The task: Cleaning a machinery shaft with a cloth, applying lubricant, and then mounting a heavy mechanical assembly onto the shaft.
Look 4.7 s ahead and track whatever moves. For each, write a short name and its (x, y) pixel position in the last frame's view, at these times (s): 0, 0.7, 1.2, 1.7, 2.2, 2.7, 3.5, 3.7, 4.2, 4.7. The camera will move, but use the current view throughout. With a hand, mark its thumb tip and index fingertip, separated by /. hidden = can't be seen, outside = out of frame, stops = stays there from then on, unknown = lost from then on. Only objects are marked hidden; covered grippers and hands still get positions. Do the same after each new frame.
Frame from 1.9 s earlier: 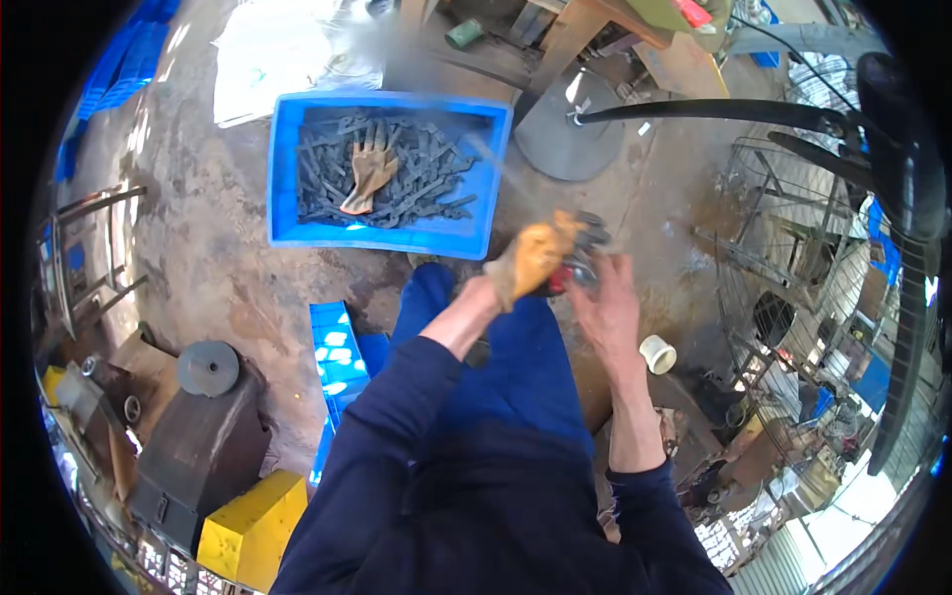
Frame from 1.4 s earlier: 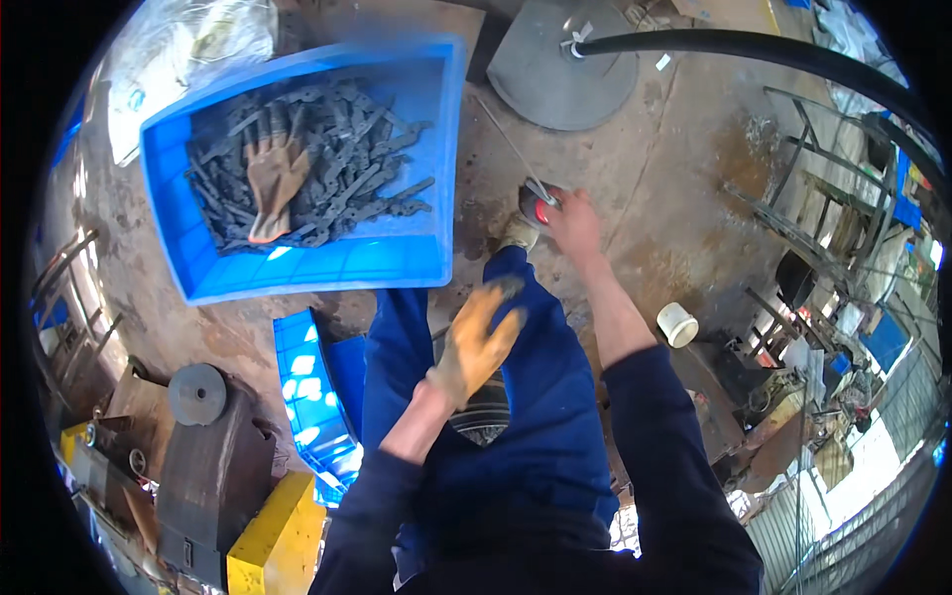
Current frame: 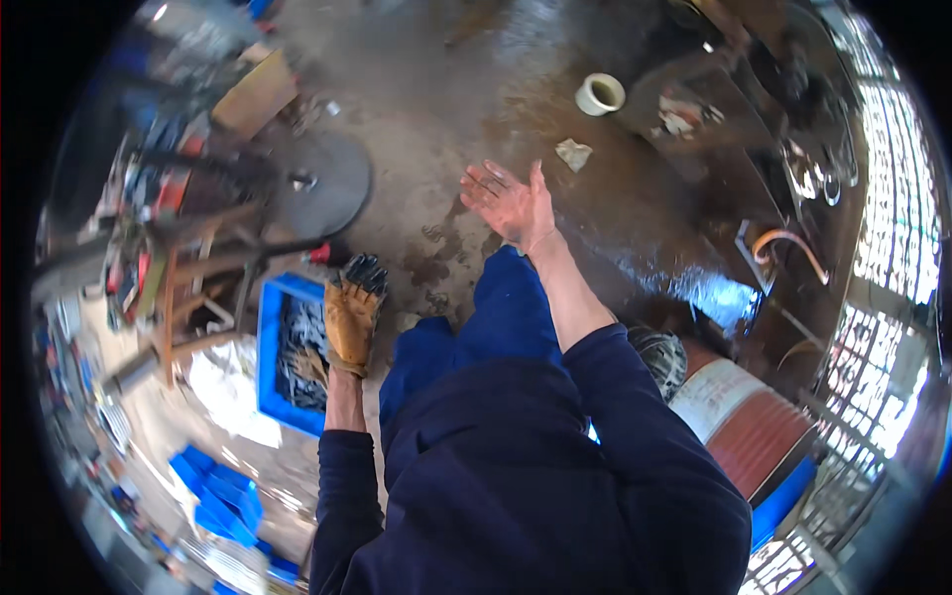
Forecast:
crumpled dirty cloth: (573, 153) (573, 153) (573, 153) (596, 184) (736, 258) (786, 301) hidden hidden hidden hidden
left hand: (329, 280)/(357, 262) (448, 103)/(479, 115) (423, 157)/(430, 170) (439, 148)/(443, 162) (615, 79)/(610, 97) (797, 232)/(784, 234) (796, 221)/(792, 222) (796, 226)/(789, 231) (756, 193)/(752, 191) (737, 155)/(724, 165)
right hand: (540, 162)/(483, 164) (608, 195)/(604, 198) (580, 163)/(590, 151) (605, 190)/(602, 185) (739, 265)/(739, 263) (787, 303)/(789, 302) (808, 441)/(804, 438) (785, 456)/(779, 467) (830, 327)/(828, 324) (823, 264)/(821, 259)

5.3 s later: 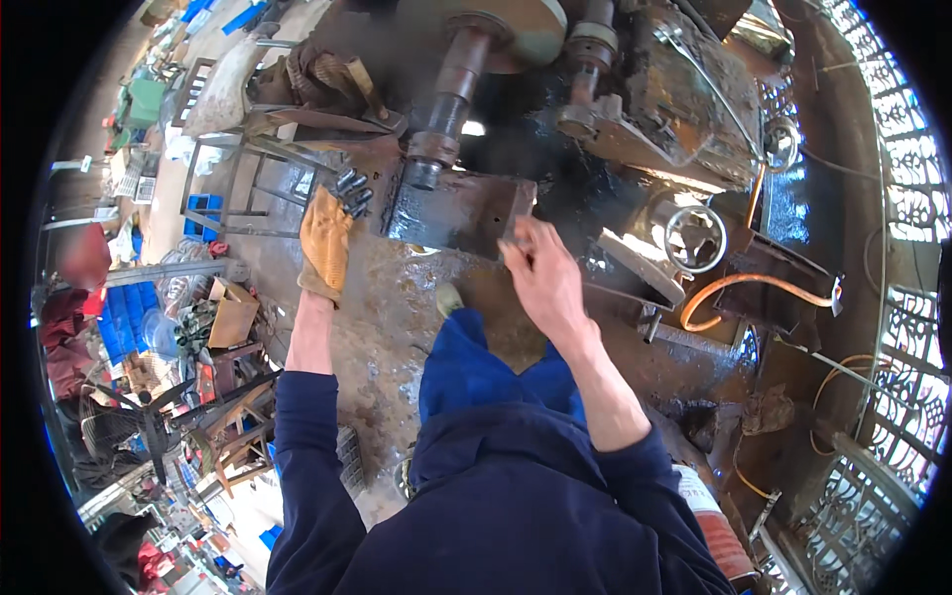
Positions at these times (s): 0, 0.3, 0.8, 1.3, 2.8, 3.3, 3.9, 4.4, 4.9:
left hand: (325, 196)/(337, 177) (302, 110)/(310, 94) outside outside outside outside stops
right hand: (509, 248)/(523, 221) (413, 177)/(471, 148) (464, 155)/(461, 162) (468, 164)/(438, 166) (477, 155)/(443, 153) (475, 156)/(430, 149) (459, 146)/(460, 156) (474, 154)/(456, 155) (476, 156)/(441, 155)

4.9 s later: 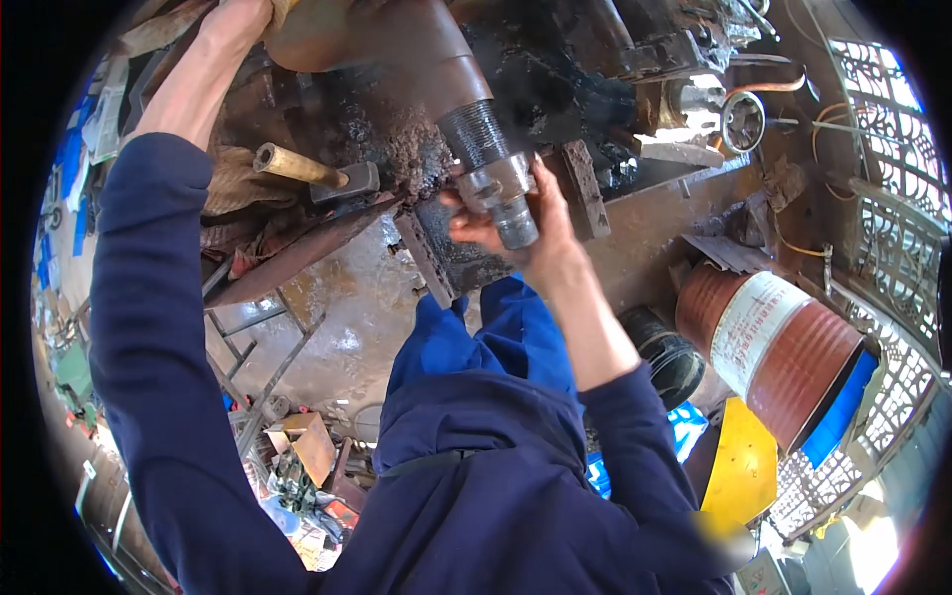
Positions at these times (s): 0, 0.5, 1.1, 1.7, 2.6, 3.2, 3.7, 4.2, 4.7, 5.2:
round steel shaft nut: (495, 183) (518, 182) (499, 180) (489, 180) (495, 178) (499, 174) (499, 175) (511, 172) (506, 170) (481, 177)
right hand: (547, 157)/(482, 174) (555, 147)/(465, 168) (540, 151)/(480, 171) (506, 174)/(500, 162) (527, 148)/(451, 166) (540, 143)/(453, 168) (543, 141)/(453, 164) (543, 142)/(454, 173) (534, 149)/(467, 162) (499, 176)/(465, 170)

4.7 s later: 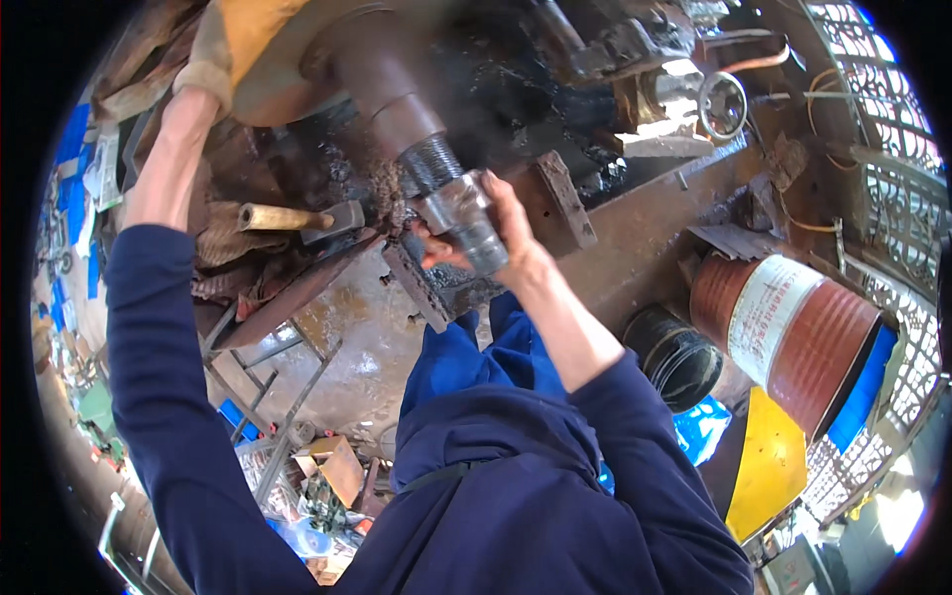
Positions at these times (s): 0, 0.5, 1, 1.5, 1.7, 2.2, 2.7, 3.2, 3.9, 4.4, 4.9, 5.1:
round steel shaft nut: (454, 202) (432, 213) (437, 206) (437, 207) (448, 203) (426, 204) (431, 187) (418, 190) (445, 194) (447, 200) (440, 189) (446, 197)
left hand: outside outside (256, 6)/outside outside outside (270, 9)/outside outside outside outside outside outside outside
right hand: (477, 176)/(416, 201) (445, 210)/(419, 208) (417, 224)/(433, 191) (409, 233)/(450, 173) (478, 175)/(405, 205) (451, 183)/(411, 197) (429, 189)/(417, 191) (406, 217)/(440, 180) (488, 167)/(407, 187) (461, 171)/(421, 185) (416, 209)/(434, 178) (482, 153)/(401, 184)

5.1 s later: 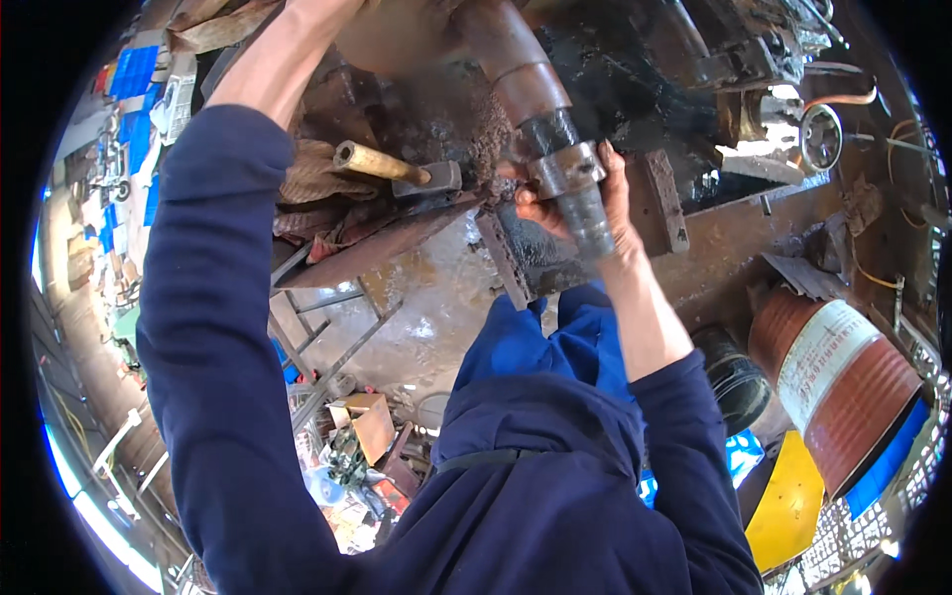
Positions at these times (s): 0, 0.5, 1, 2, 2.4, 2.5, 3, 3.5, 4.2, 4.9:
right hand: (611, 135)/(520, 148) (610, 142)/(524, 154) (592, 147)/(545, 156) (543, 157)/(568, 145) (561, 147)/(565, 138) (538, 160)/(567, 138) (546, 152)/(575, 137) (556, 158)/(565, 136) (532, 170)/(570, 134) (587, 145)/(526, 152)

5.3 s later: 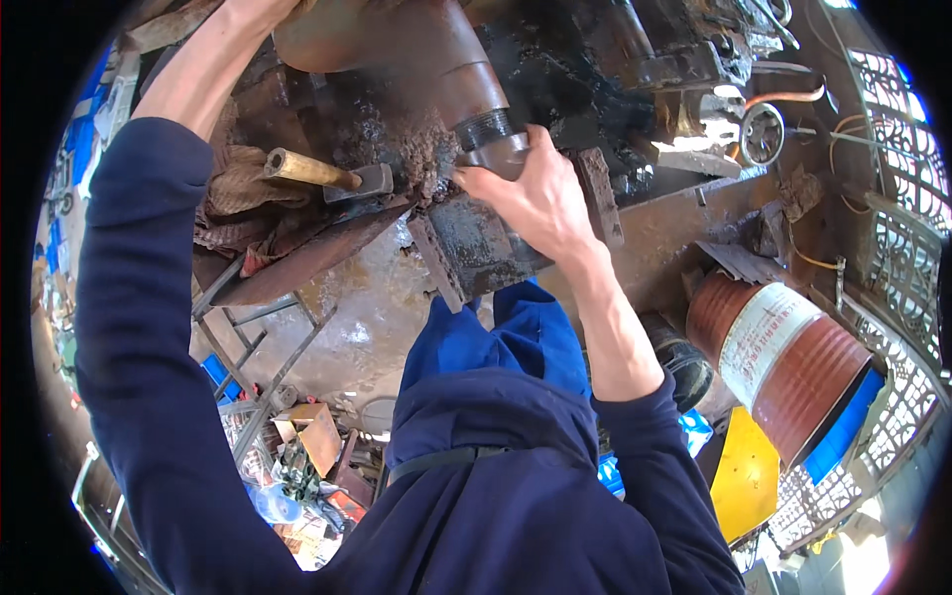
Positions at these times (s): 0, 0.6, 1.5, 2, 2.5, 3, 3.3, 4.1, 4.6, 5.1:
right hand: (469, 177)/(512, 139) (485, 154)/(484, 153) (497, 137)/(496, 139) (521, 129)/(492, 141) (525, 116)/(458, 139) (549, 115)/(453, 138) (463, 163)/(509, 130) (532, 108)/(443, 127) (538, 113)/(462, 139) (538, 120)/(454, 139)

